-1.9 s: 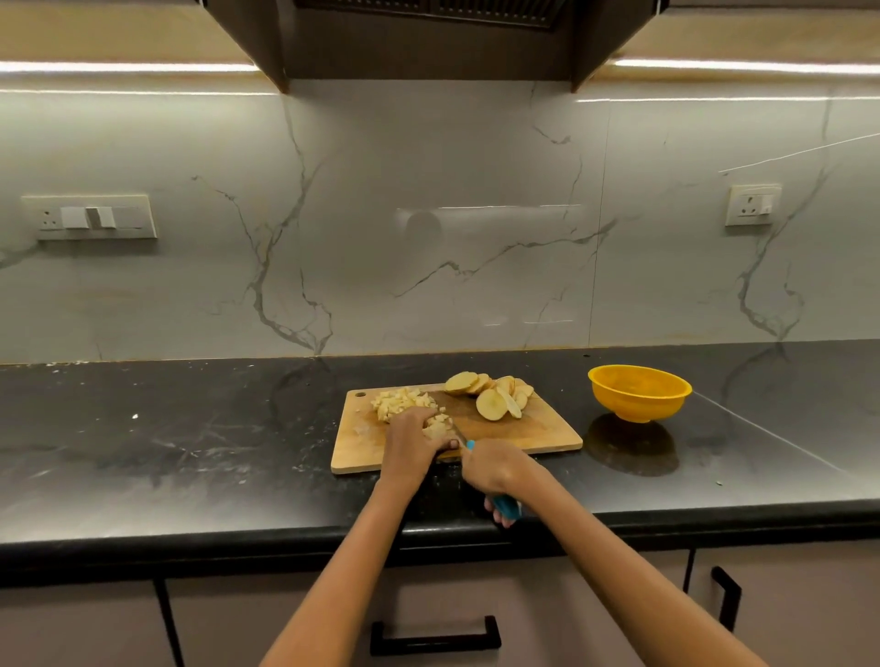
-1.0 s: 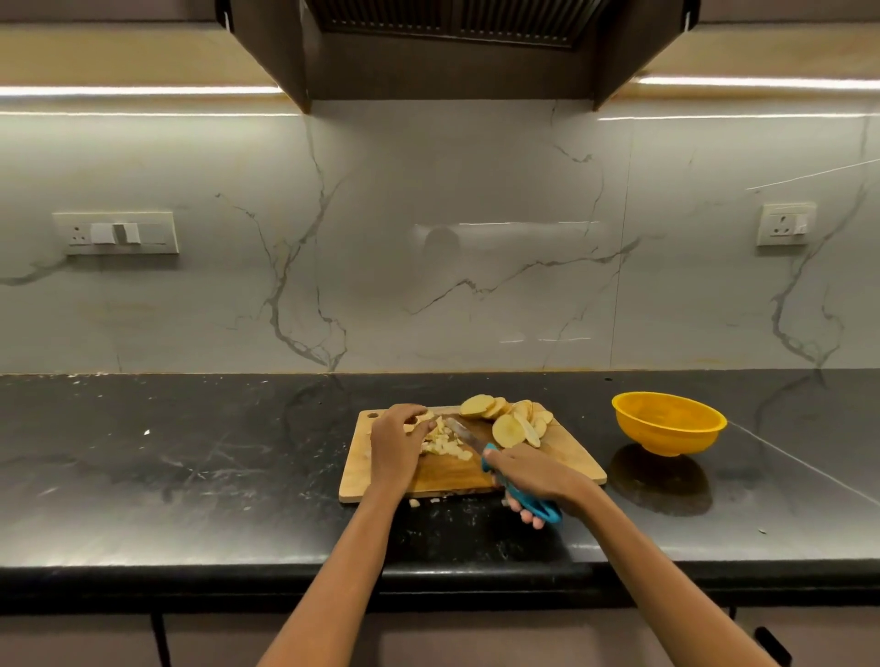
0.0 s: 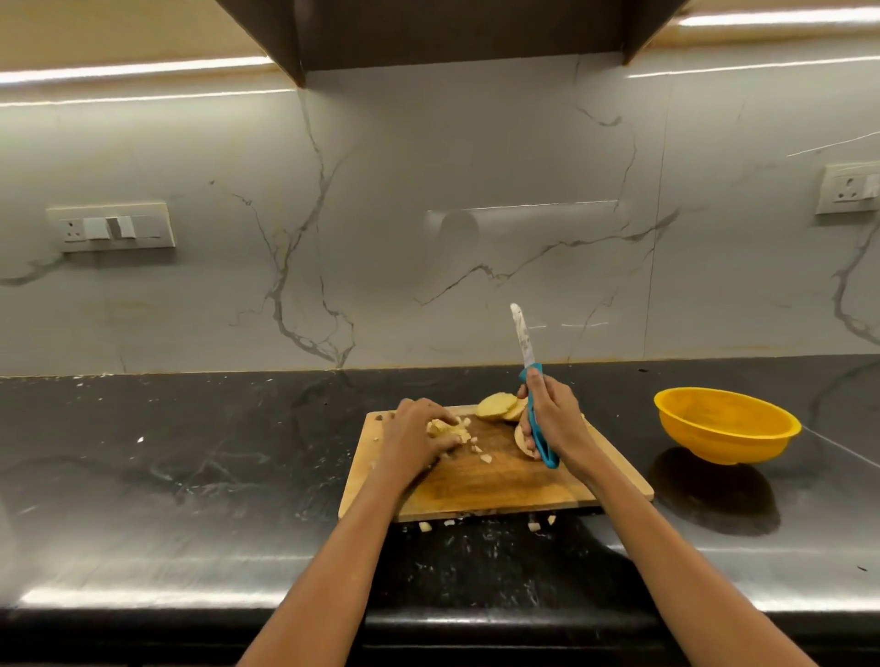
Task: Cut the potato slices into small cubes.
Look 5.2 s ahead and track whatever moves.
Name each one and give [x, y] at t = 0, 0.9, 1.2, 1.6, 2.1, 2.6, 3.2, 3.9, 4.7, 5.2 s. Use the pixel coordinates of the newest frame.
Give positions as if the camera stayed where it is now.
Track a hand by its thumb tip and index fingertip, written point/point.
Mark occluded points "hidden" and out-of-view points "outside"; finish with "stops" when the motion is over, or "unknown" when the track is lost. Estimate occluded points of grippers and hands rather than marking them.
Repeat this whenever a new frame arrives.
blue-handled knife: [532, 374] [517, 380] [518, 380] [522, 382] [522, 379] [543, 371] [582, 334] [560, 343] [541, 472] [523, 483]
pile of diced potato: [445, 430] [444, 431] [449, 435] [452, 436] [452, 437] [452, 433] [428, 430] stops
small potato slice: [495, 404] [495, 404] [495, 404] [495, 404] [495, 404] [495, 404] [497, 401] [492, 396] [499, 474] [492, 477]
left hand: [460, 433]/[457, 421] [437, 435]/[416, 403] [437, 431]/[440, 414] [439, 433]/[446, 424] [463, 438]/[474, 432] [454, 425]/[460, 422] [494, 399]/[495, 377] [484, 388]/[494, 374] [496, 476]/[486, 454] [496, 475]/[488, 457]
right hand: [529, 368]/[519, 396] [508, 379]/[508, 404] [510, 380]/[510, 404] [513, 381]/[512, 405] [514, 378]/[511, 401] [528, 370]/[530, 384] [564, 335]/[565, 348] [544, 343]/[554, 353] [533, 465]/[539, 509] [522, 494]/[535, 521]

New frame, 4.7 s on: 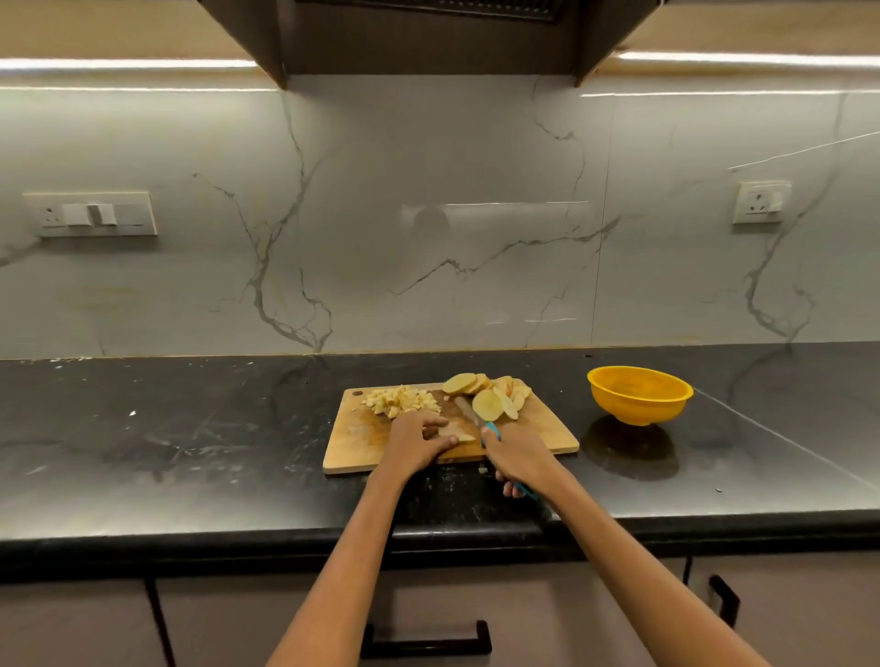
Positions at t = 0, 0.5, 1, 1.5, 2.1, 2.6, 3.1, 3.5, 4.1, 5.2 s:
blue-handled knife: [491, 429] [476, 438] [509, 455] [477, 448] [502, 470] [475, 451] [474, 463] [464, 447] [506, 437] [519, 448]
left hand: [455, 436]/[448, 419] [455, 434]/[449, 422] [448, 436]/[441, 423] [445, 433]/[441, 422] [434, 434]/[433, 422] [433, 432]/[436, 426] [436, 434]/[436, 429] [443, 438]/[442, 432] [429, 438]/[459, 423] [475, 433]/[471, 418]
right hand: [484, 424]/[488, 458] [475, 447]/[485, 468] [508, 457]/[530, 488] [472, 451]/[486, 486] [500, 479]/[520, 499] [466, 459]/[483, 488] [469, 474]/[488, 480] [456, 459]/[475, 481] [498, 438]/[510, 470] [510, 449]/[527, 474]

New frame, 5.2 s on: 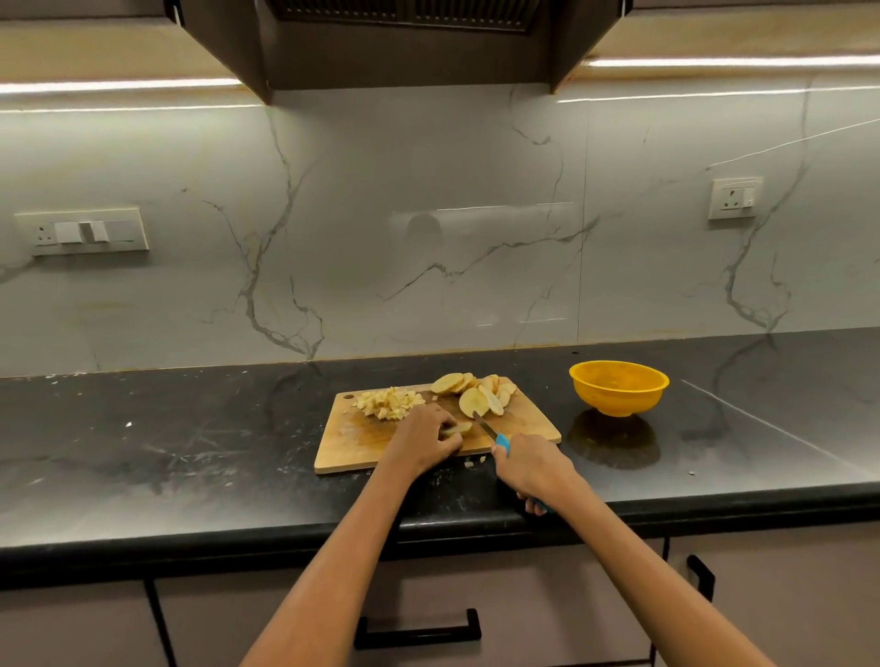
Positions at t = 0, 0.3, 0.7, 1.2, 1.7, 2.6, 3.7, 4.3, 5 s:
blue-handled knife: [502, 441] [492, 447] [482, 441] [477, 445] [473, 450] [462, 441] [453, 440] [467, 443] [449, 443]
left hand: [461, 429]/[458, 416] [461, 429]/[455, 421] [456, 428]/[446, 422] [456, 429]/[449, 432] [455, 426]/[452, 419] [448, 427]/[447, 425] [438, 427]/[437, 432] [425, 423]/[433, 418] [432, 426]/[433, 426]
right hand: [493, 442]/[511, 466] [488, 452]/[504, 462] [480, 447]/[496, 477] [473, 455]/[489, 479] [475, 466]/[484, 464] [467, 461]/[476, 484] [458, 458]/[471, 489] [461, 447]/[475, 480] [449, 462]/[461, 470]

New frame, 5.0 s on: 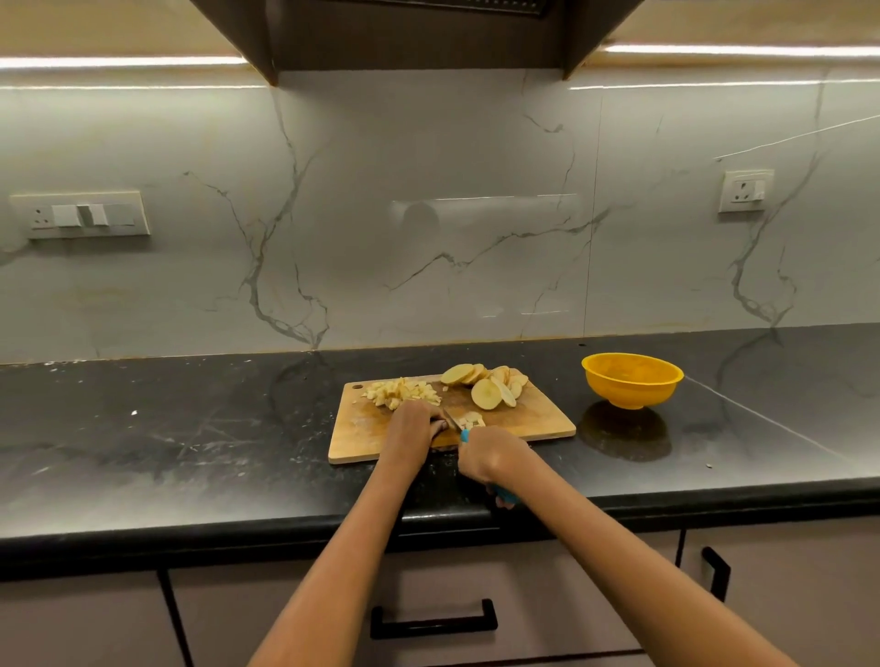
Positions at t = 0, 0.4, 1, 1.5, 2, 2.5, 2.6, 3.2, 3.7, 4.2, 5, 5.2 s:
blue-handled knife: [465, 435] [472, 429] [504, 439] [479, 426] [458, 419] [452, 375] [455, 366] [454, 349] [467, 346] [471, 345] [523, 331] [527, 329]
small potato slice: [466, 421] [462, 420] [467, 421] [436, 415] hidden hidden hidden hidden hidden hidden hidden hidden
left hand: [446, 417]/[446, 417] [420, 405]/[428, 396] [450, 420]/[434, 400] [450, 417]/[428, 397] [407, 405]/[395, 390] [411, 397]/[392, 387] [401, 392]/[388, 386] [430, 407]/[406, 373] [396, 387]/[398, 381] [380, 377]/[394, 365] [429, 367]/[437, 353] [486, 390]/[471, 366]
right hand: [466, 454]/[477, 462] [469, 432]/[484, 444] [501, 447]/[515, 477] [475, 433]/[485, 455] [457, 430]/[463, 448] [445, 373]/[447, 404] [448, 364]/[449, 393] [446, 351]/[450, 368] [460, 346]/[462, 365] [462, 344]/[465, 363] [510, 328]/[512, 353] [514, 327]/[515, 347]

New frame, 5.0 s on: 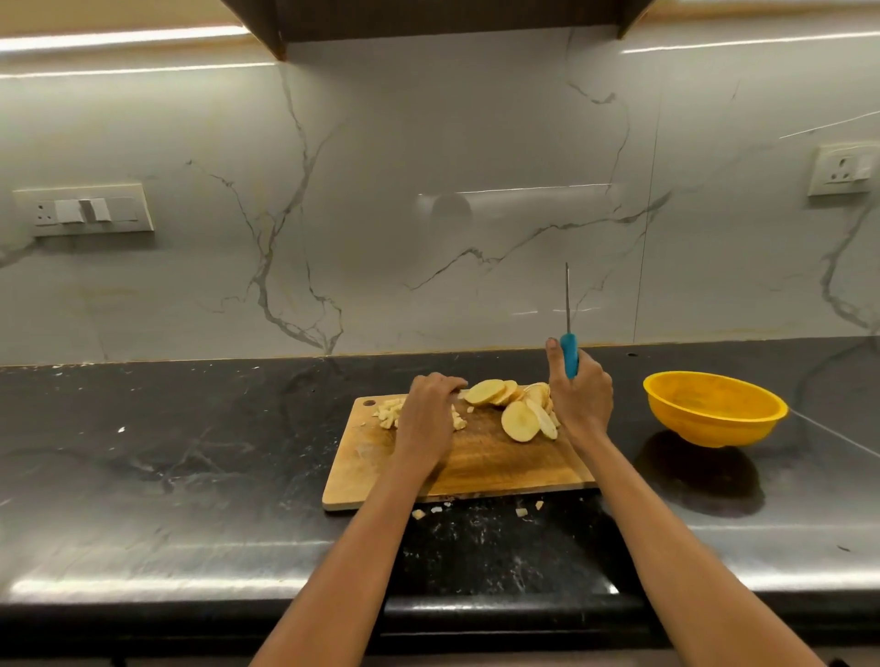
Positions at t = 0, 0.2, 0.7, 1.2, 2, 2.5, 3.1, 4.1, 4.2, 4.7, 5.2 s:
blue-handled knife: [569, 345] [574, 343] [567, 346] [567, 346] [566, 349] [556, 363] [548, 400] [529, 471] [522, 465] [541, 498] [527, 474]
large round potato slice: [520, 421] [520, 421] [519, 422] [501, 424] [482, 442] [476, 448] [480, 453] stops
left hand: [452, 387]/[461, 370] [521, 417]/[503, 385] [507, 417]/[506, 400] [486, 427]/[502, 407] [488, 429]/[490, 414] [489, 454]/[489, 429] [492, 459]/[469, 423] [493, 461]/[478, 428] stops
right hand: [553, 341]/[555, 372] [558, 340]/[558, 364] [554, 342]/[554, 367] [553, 343]/[554, 368] [552, 347]/[555, 370] [543, 360]/[544, 382] [531, 398]/[534, 425] [534, 484]/[540, 504] [523, 485]/[527, 501] [535, 515]/[552, 520] [523, 482]/[533, 505]

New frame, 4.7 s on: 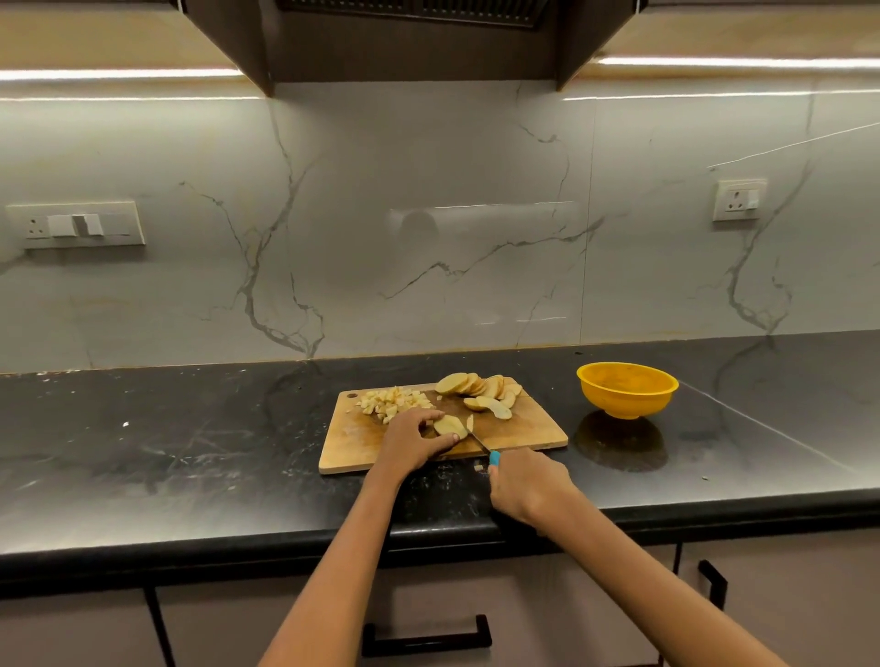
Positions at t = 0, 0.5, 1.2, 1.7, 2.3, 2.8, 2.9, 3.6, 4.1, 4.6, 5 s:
blue-handled knife: [494, 457] [484, 440] [484, 451] [485, 439] [477, 439] [468, 437] [477, 451] [468, 437] [470, 450] [469, 437] [462, 439]
left hand: [456, 434]/[443, 410] [457, 434]/[442, 411] [457, 435]/[442, 413] [452, 434]/[439, 413] [453, 434]/[440, 413] [452, 435]/[441, 415] [453, 434]/[440, 415] [449, 432]/[437, 414] [450, 433]/[439, 416] [437, 427]/[435, 414] [439, 428]/[436, 415]
right hand: [489, 467]/[503, 474] [480, 445]/[489, 465] [480, 464]/[498, 484] [482, 444]/[493, 468] [472, 441]/[488, 477] [468, 452]/[480, 473] [476, 460]/[487, 477] [465, 444]/[476, 466] [470, 464]/[480, 475] [463, 440]/[475, 458] [459, 455]/[469, 465]

